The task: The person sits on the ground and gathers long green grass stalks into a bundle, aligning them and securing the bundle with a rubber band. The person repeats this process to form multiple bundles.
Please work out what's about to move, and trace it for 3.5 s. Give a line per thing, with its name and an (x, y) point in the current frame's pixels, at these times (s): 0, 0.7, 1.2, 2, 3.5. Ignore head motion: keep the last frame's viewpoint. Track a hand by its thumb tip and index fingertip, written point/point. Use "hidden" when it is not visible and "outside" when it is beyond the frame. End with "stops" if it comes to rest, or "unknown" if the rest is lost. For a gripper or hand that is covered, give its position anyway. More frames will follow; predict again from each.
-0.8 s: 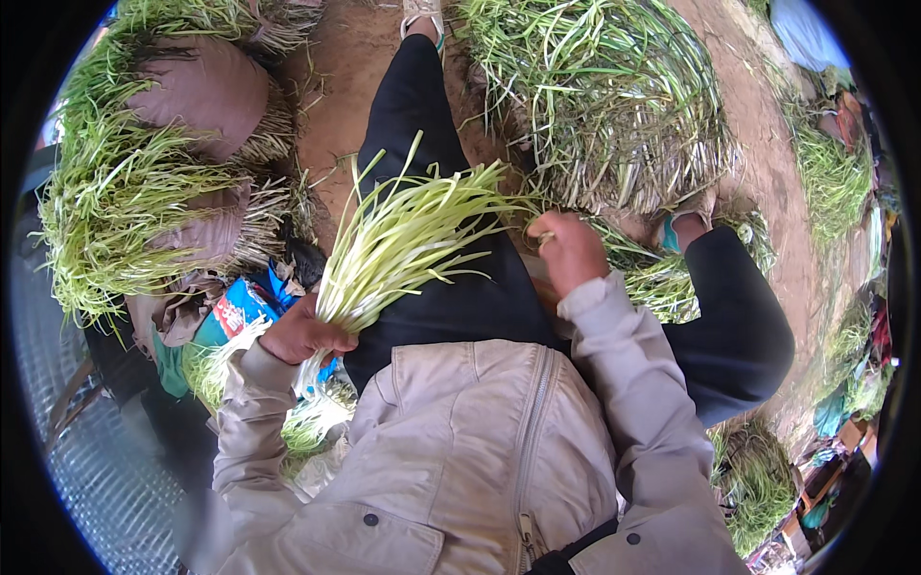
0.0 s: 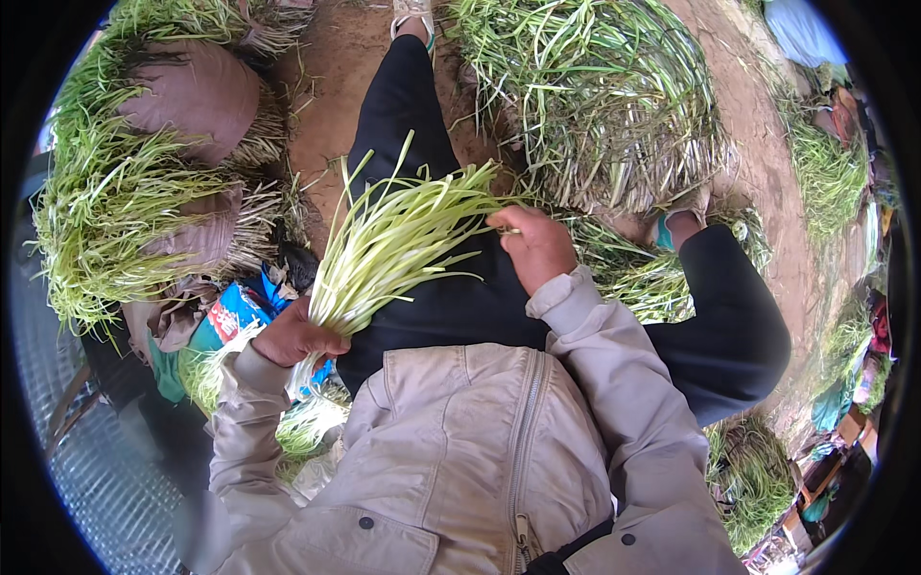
right hand: (507, 237)/(498, 224) (509, 220)/(515, 224) (486, 243)/(483, 227) (480, 236)/(477, 222) (449, 218)/(460, 209)

